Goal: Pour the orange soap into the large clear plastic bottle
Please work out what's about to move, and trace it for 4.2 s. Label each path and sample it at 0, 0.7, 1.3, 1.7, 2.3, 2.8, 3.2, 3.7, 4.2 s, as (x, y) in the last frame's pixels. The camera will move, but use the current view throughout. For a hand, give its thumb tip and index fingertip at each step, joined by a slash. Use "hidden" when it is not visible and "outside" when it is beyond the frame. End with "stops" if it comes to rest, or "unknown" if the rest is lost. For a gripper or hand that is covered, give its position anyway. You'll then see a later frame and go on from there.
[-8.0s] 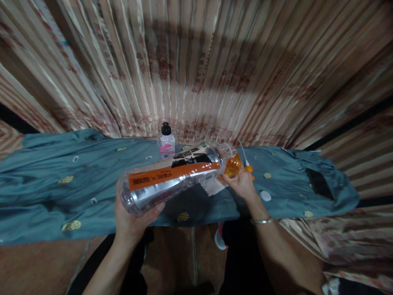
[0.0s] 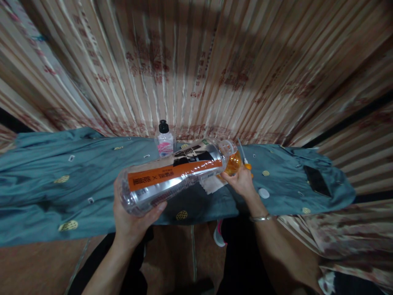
large clear plastic bottle with orange label: (174, 175) (177, 175) (183, 172) (182, 171) (179, 174) (179, 176) (178, 178) (181, 179) (180, 181)
left hand: (162, 197)/(131, 170) (165, 199)/(135, 170) (172, 196)/(144, 169) (172, 194)/(144, 167) (170, 193)/(140, 168) (170, 194)/(141, 169) (170, 199)/(141, 171) (171, 199)/(143, 169) (171, 202)/(142, 171)

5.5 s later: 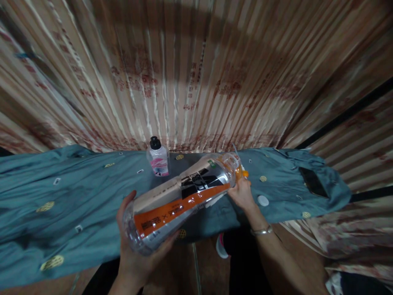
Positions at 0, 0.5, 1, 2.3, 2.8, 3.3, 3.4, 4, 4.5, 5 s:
large clear plastic bottle with orange label: (179, 202) (178, 202) (176, 204) (174, 208) stops
left hand: (167, 220)/(137, 193) (169, 221)/(137, 194) (166, 225)/(132, 196) (167, 227)/(130, 197) (165, 225)/(128, 195) (169, 229)/(126, 199) (166, 228)/(129, 198) (166, 226)/(127, 195) (164, 225)/(127, 195) (168, 225)/(129, 192)

